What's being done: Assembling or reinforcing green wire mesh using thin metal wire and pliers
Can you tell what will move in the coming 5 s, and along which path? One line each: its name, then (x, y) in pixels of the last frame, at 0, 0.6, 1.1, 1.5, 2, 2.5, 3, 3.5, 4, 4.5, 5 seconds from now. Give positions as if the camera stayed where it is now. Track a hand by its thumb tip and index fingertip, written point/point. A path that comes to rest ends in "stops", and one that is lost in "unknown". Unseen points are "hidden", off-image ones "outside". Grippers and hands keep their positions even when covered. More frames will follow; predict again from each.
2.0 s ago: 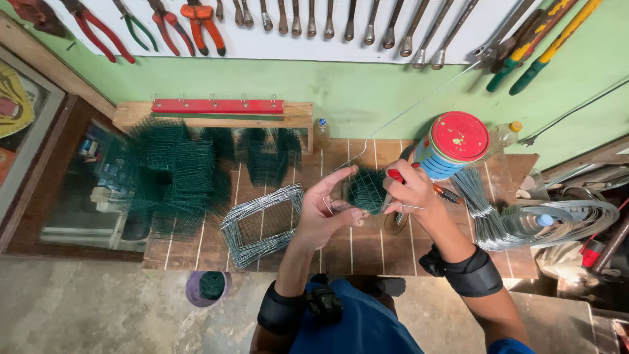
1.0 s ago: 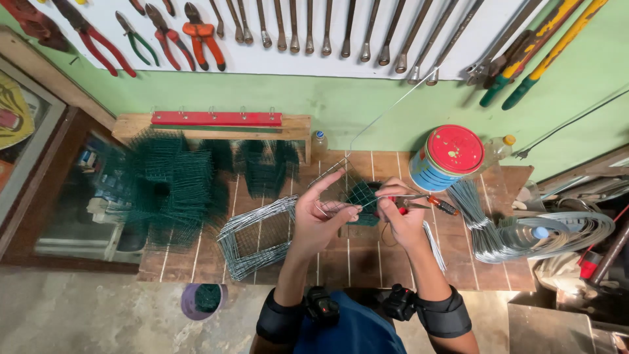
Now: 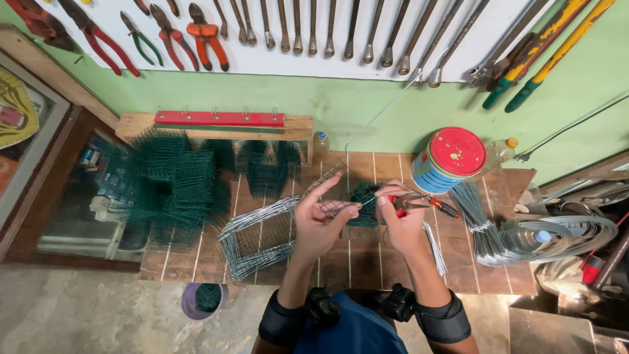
green wire mesh panel: (343, 189) (344, 189) (346, 191) (350, 191) (355, 192) (345, 184) (352, 187) (364, 193) (372, 199) (372, 202) (354, 175)
thin bent metal wire: (347, 151) (349, 154) (348, 152) (349, 151) (354, 155) (341, 147) (350, 148) (366, 155) (378, 169) (385, 174) (356, 140)
red-handled pliers: (403, 203) (404, 202) (406, 205) (403, 208) (404, 209) (402, 206) (393, 209) (396, 213) (398, 217) (402, 185) (402, 191)
left hand: (351, 209)/(339, 177) (352, 209)/(341, 181) (355, 212)/(342, 180) (357, 215)/(343, 178) (355, 218)/(346, 178) (352, 209)/(337, 175) (353, 212)/(341, 175) (360, 218)/(353, 177) (363, 224)/(365, 183) (365, 224)/(374, 186) (361, 198)/(344, 163)
right hand: (381, 199)/(380, 198) (381, 199)/(381, 196) (383, 202)/(383, 200) (383, 206)/(383, 202) (381, 209)/(382, 206) (378, 205)/(377, 199) (387, 208)/(389, 208) (386, 212)/(390, 215) (392, 225)/(390, 216) (392, 225)/(398, 198) (388, 185)/(384, 185)

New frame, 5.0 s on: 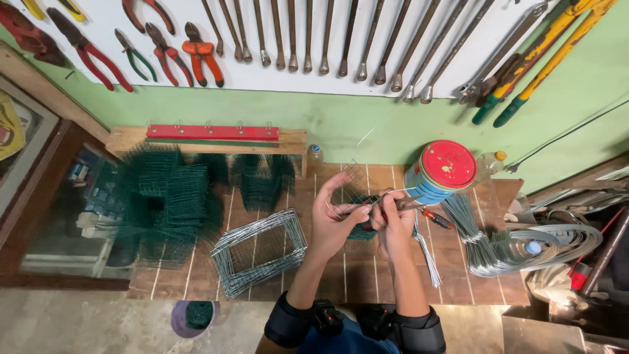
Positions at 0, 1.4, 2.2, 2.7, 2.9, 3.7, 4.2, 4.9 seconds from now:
green wire mesh panel: (356, 187) (393, 185) (405, 168) (410, 166) (407, 167) (392, 176) (388, 174) (403, 176)
thin bent metal wire: (358, 152) (388, 213) (407, 208) (411, 203) (408, 203) (396, 204) (391, 202) (402, 203)
red-handled pliers: (403, 203) (424, 191) (451, 189) (453, 191) (452, 191) (434, 196) (426, 200) (439, 203)
left hand: (364, 210)/(346, 176) (378, 205)/(360, 177) (386, 195)/(381, 184) (393, 194)/(393, 191) (392, 197)/(394, 191) (374, 198)/(378, 194) (371, 198)/(373, 189) (385, 199)/(385, 190)
right hand: (389, 196)/(385, 196) (407, 185)/(405, 183) (432, 187)/(430, 176) (435, 185)/(436, 167) (436, 184)/(435, 167) (414, 194)/(432, 159) (404, 200)/(419, 165) (415, 208)/(436, 166)

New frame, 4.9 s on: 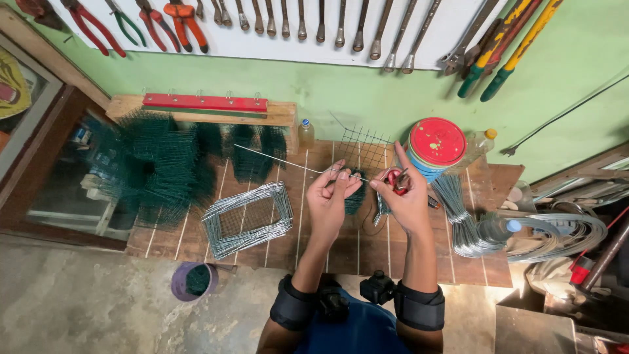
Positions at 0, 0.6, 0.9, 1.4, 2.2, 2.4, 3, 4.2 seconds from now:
red-handled pliers: (397, 180) (399, 184) (398, 194) (394, 197) (389, 197) stops
left hand: (344, 174)/(347, 166) (346, 177)/(349, 168) (351, 180)/(346, 165) (352, 180)/(347, 163) (360, 184)/(346, 164) (358, 184)/(342, 162) (360, 190)/(336, 162) (356, 192)/(335, 163)
right hand: (373, 184)/(396, 143) (378, 186)/(406, 151) (383, 185)/(380, 178) (377, 195)/(378, 182) stops

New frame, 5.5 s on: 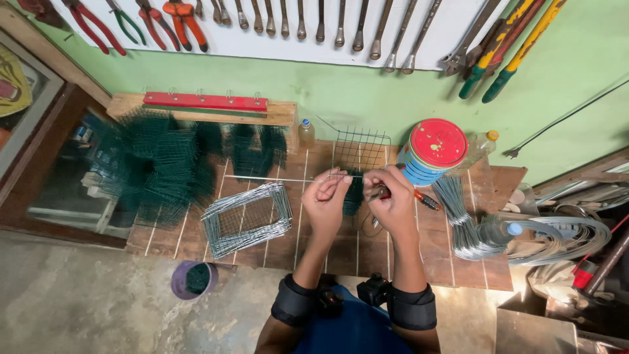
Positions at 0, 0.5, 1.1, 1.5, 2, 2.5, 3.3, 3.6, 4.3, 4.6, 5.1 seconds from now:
green wire mesh panel: (360, 151) (358, 152) (354, 155) (350, 155) (347, 153) (345, 154) (341, 159) stops
thin bent metal wire: (354, 176) (353, 175) (350, 177) (346, 178) (346, 176) (345, 178) (340, 182) (341, 187) (340, 186) stops
left hand: (347, 180)/(338, 169) (347, 177)/(340, 162) (343, 177)/(333, 155) (343, 178)/(338, 156) (342, 176)/(340, 163) (342, 178)/(343, 175) (341, 182)/(335, 166) (341, 186)/(338, 170) (338, 187)/(340, 182) (339, 185)/(334, 170) (340, 183)/(332, 167)
right hand: (367, 182)/(369, 177) (364, 182)/(366, 176) (360, 185)/(362, 178) (359, 189)/(359, 180) (360, 190)/(365, 175) (364, 188)/(365, 177) (375, 202)/(358, 179) (372, 200)/(358, 183) (359, 188)/(360, 189) (357, 186)/(357, 187) (357, 183)/(355, 182)

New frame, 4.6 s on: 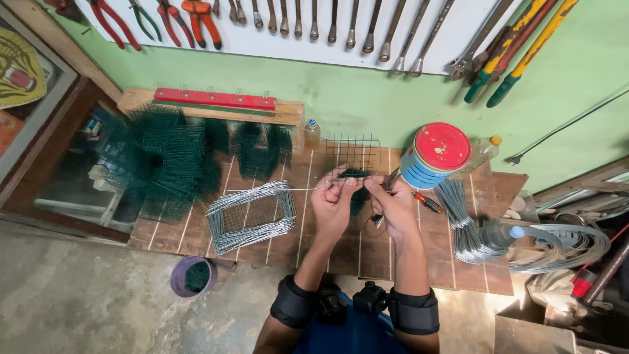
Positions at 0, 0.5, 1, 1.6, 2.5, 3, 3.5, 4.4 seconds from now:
green wire mesh panel: (351, 158) (351, 158) (333, 154) (332, 160) (329, 160) (336, 158) (337, 164) (340, 160)
thin bent metal wire: (350, 180) (350, 177) (337, 176) (332, 182) (332, 183) (336, 182) (337, 184) (341, 186)
red-handled pliers: (391, 180) (388, 178) (369, 173) (357, 174) (354, 173) (360, 175) (360, 176) (372, 183)
left hand: (351, 180)/(346, 166) (352, 179)/(344, 163) (344, 175)/(332, 161) (344, 179)/(332, 171) (342, 178)/(329, 172) (348, 178)/(337, 169) (350, 181)/(337, 175) (353, 181)/(341, 169)
right hand: (369, 182)/(368, 184) (368, 179)/(366, 178) (368, 177)/(362, 171) (358, 180)/(358, 182) (355, 178)/(358, 179) (361, 179)/(365, 182) (362, 178)/(360, 176) (365, 183)/(372, 182)

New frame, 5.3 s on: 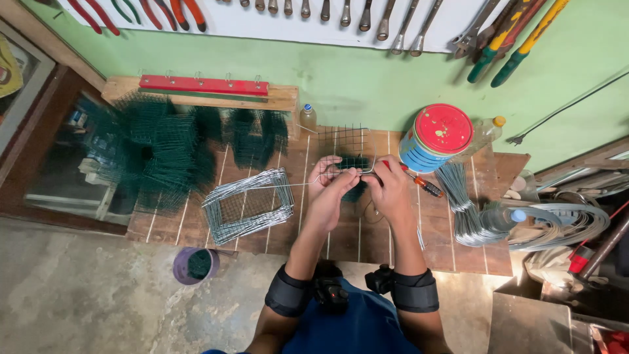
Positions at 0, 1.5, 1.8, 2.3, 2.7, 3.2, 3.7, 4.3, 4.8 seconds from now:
green wire mesh panel: (343, 150) (351, 165) (356, 171) (359, 167) (357, 164) (365, 172) (358, 162) (378, 175) (362, 161)
thin bent metal wire: (340, 174) (338, 190) (342, 191) (345, 192) (346, 189) (349, 193) (348, 188) (359, 192) (351, 186)
red-handled pliers: (391, 167) (364, 200) (369, 202) (369, 201) (371, 197) (374, 202) (376, 190) (380, 200) (377, 189)
left hand: (350, 172)/(341, 158) (356, 176)/(351, 173) (362, 179)/(355, 176) (366, 180)/(358, 177) (365, 178)/(356, 175) (372, 181)/(363, 180) (369, 178)/(357, 173) (381, 180)/(372, 179) (371, 177)/(359, 172)
right hand: (361, 175)/(373, 170) (372, 180)/(362, 199) (378, 176)/(367, 201) (377, 180)/(368, 202) (379, 180)/(371, 202) (385, 179)/(373, 203) (378, 183)/(374, 203) (390, 179)/(376, 203) (381, 181)/(376, 201)

